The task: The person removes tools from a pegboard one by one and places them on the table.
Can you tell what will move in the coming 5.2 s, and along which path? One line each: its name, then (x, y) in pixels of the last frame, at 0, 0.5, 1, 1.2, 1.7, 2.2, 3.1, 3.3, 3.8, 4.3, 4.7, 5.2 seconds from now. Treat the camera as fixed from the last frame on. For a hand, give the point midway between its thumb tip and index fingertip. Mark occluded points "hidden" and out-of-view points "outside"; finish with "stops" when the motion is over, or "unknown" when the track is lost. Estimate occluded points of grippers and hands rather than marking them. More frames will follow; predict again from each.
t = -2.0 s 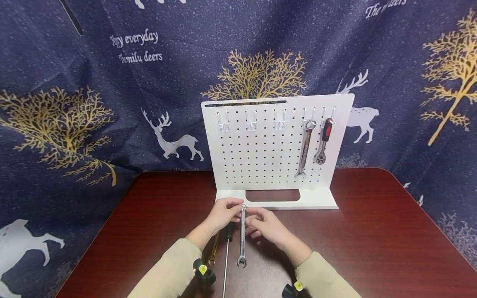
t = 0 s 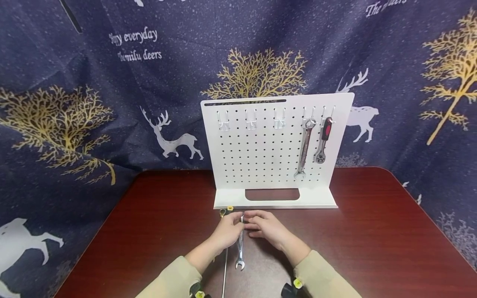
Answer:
left hand: (242, 220) (242, 215) (248, 206) (253, 202) (260, 192) (269, 176) (288, 151) (296, 146) (307, 127) (313, 119) stops
right hand: (247, 218) (252, 212) (267, 206) (274, 202) (286, 195) (295, 185) (309, 165) (309, 162) (309, 155) (306, 156) (301, 164) (301, 178)

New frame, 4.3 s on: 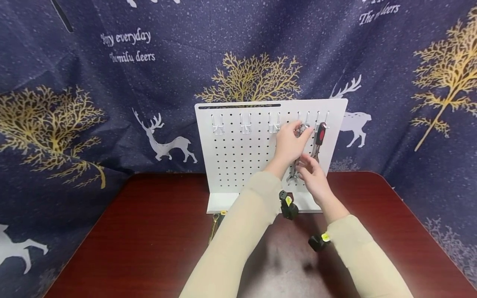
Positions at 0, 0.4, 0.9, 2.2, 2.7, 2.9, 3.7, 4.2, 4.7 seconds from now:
large silver combination wrench: (297, 157) (296, 159) (298, 160) (306, 164) (306, 165) (305, 167) (291, 173) (282, 179) (272, 190)
left hand: (307, 124) (308, 123) (309, 125) (313, 126) (313, 125) (312, 127) (295, 138) (286, 146) (274, 155)
right hand: (300, 160) (295, 169) (295, 182) (302, 191) (301, 191) (299, 192) (287, 198) (278, 203) (268, 211)

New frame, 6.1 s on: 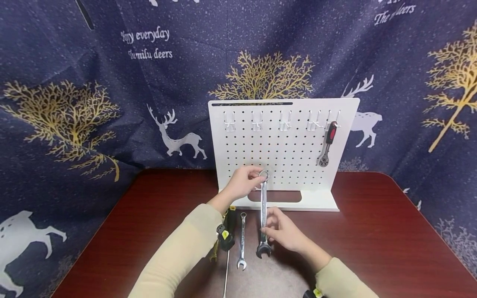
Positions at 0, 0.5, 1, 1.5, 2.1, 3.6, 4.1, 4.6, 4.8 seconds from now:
large silver combination wrench: (264, 212) (260, 219) (259, 230) (258, 238) (257, 247) (255, 253) stops
left hand: (264, 174) (259, 181) (258, 191) (252, 199) (249, 214) (252, 221) (255, 215) (262, 204) (266, 200)
right hand: (261, 225) (259, 229) (258, 221) (259, 216) (258, 225) (258, 228) (263, 224) (277, 214) (285, 209)

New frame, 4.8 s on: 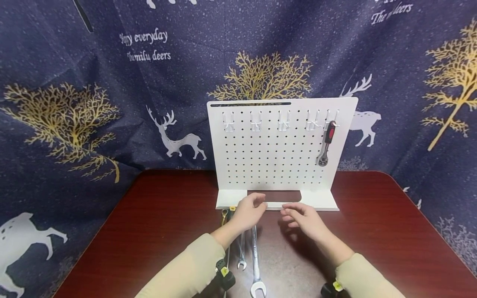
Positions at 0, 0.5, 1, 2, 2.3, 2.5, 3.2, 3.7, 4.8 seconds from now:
ratchet with red and black handle: (327, 143) (327, 143) (327, 143) (328, 141) (328, 143) (327, 142) (328, 144) (329, 149) (336, 153)
left hand: (265, 200) (278, 186) (296, 170) (333, 136) (336, 128) stops
right hand: (284, 209) (301, 199) (317, 187) (328, 170) (329, 165) (327, 163) (323, 164) (326, 168) (333, 173)

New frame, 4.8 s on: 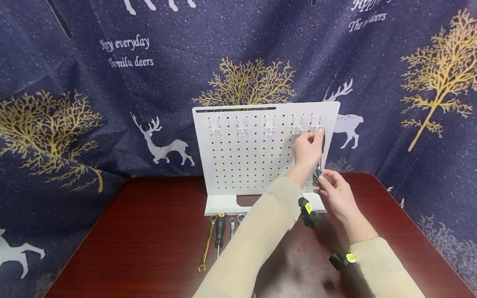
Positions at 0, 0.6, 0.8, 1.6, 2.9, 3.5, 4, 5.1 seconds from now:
ratchet with red and black handle: (321, 156) (321, 157) (316, 162) (284, 186) (261, 207) (256, 219) (256, 227) (256, 241)
left hand: (321, 133) (324, 138) (321, 141) (287, 166) (261, 186) (255, 196) (254, 202) (256, 223)
right hand: (318, 175) (319, 179) (316, 183) (285, 204) (261, 223) (256, 235) (256, 240) (258, 248)

